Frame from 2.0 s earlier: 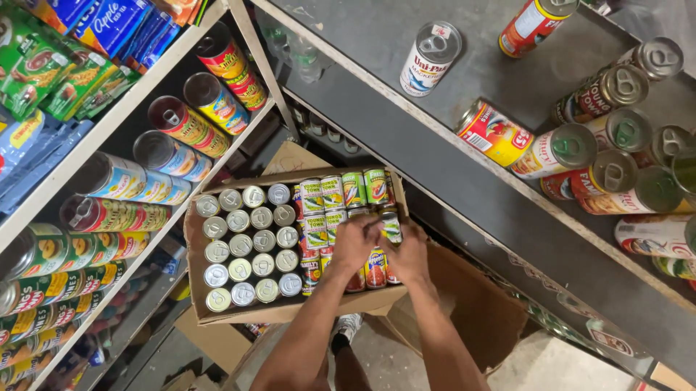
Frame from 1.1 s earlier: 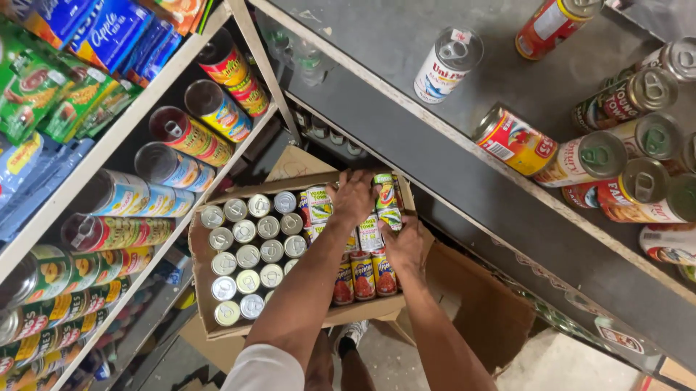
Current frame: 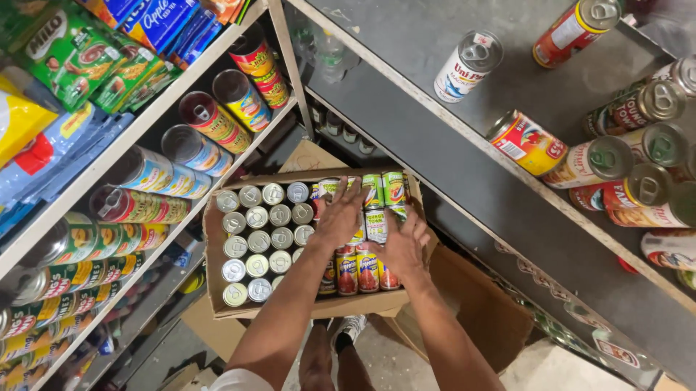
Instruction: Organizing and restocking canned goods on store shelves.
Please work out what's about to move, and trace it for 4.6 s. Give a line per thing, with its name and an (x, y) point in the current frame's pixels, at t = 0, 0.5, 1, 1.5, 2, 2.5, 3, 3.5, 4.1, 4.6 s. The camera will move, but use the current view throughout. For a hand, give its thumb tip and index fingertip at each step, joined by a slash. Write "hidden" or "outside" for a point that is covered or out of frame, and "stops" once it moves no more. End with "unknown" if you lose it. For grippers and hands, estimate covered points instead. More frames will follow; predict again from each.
left hand: (355, 217)/(364, 187) (352, 245)/(345, 217) (348, 249)/(340, 219) (384, 258)/(369, 237) (358, 255)/(353, 230) (350, 238)/(345, 217) (369, 182)/(367, 158) (343, 205)/(325, 182) (354, 249)/(329, 193) (359, 262)/(325, 202)
right hand: (363, 248)/(389, 209) (362, 251)/(384, 213) (368, 251)/(387, 232) (379, 248)/(390, 232) (365, 241)/(383, 232) (368, 242)/(390, 241) (378, 238)/(379, 235) (386, 234)/(404, 243) (388, 234)/(401, 217) (414, 240)/(420, 239)

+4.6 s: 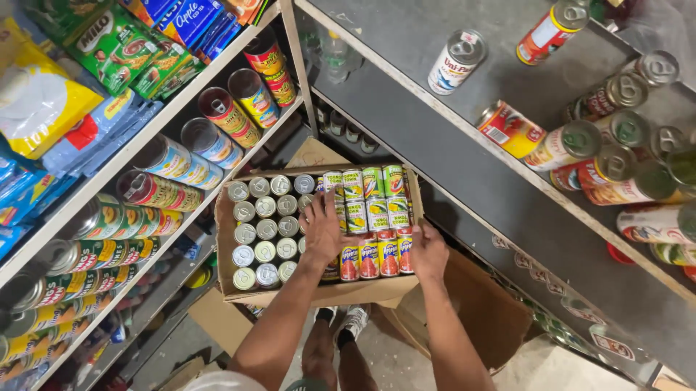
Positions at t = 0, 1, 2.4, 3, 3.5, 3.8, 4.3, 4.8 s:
white and yellow-green Young's Town sardine can: (674, 253) (674, 253) (674, 253) (674, 253) (686, 271) (644, 265) (519, 288) (394, 264)
left hand: (363, 248)/(331, 191) (474, 300)/(448, 318) (562, 380)/(594, 381) outside outside (695, 320)/(678, 285) (519, 282)/(524, 269) (380, 281)/(377, 250)
right hand: (415, 228)/(422, 227) (442, 304)/(419, 326) (573, 387)/(563, 390) (682, 342)/outside (669, 327)/outside (671, 318)/(693, 294) (586, 313)/(548, 292) (419, 259)/(416, 255)

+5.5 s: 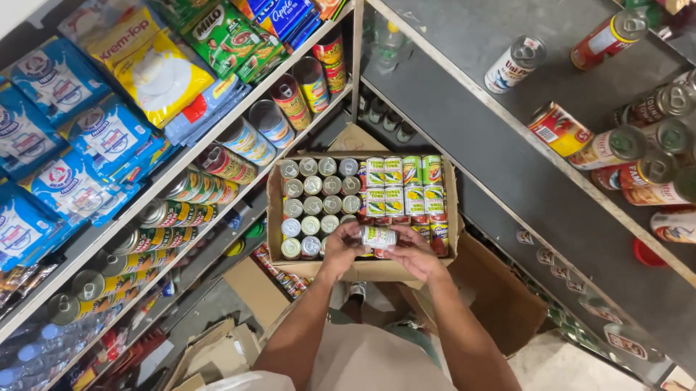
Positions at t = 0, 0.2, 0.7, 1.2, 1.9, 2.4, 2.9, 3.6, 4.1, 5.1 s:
white and yellow-green Young's Town sardine can: (377, 238) (374, 242) (374, 230) (373, 229) (373, 228) (374, 227) (378, 234) (391, 226) stops
left hand: (367, 250)/(359, 226) (368, 242)/(358, 222) (362, 231)/(360, 221) (366, 229)/(362, 213) (367, 229)/(362, 208) (367, 231)/(366, 208) (371, 226)/(369, 211) (383, 235)/(375, 213) (383, 236)/(379, 213) (381, 241)/(382, 215)
right hand: (391, 249)/(391, 227) (381, 262)/(385, 236) (371, 248)/(384, 233) (371, 245)/(388, 230) (370, 244)/(385, 230) (371, 242)/(385, 229) (368, 251)/(381, 238) (391, 240)/(404, 226) (392, 240)/(405, 227) (387, 236)/(402, 225)

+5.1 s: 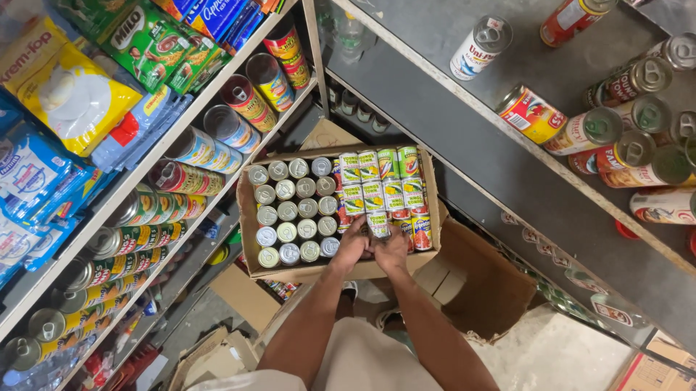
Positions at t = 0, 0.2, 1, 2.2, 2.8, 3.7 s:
left hand: (367, 244)/(368, 215) (367, 242)/(369, 214) (371, 214)/(377, 218) (372, 224)/(376, 218) (358, 231)/(355, 222) (379, 247)/(381, 236)
right hand: (373, 238)/(389, 225) (374, 240)/(390, 225) (375, 236)/(387, 227) (376, 235)/(386, 225) (386, 239)/(403, 226) (388, 242)/(393, 233)

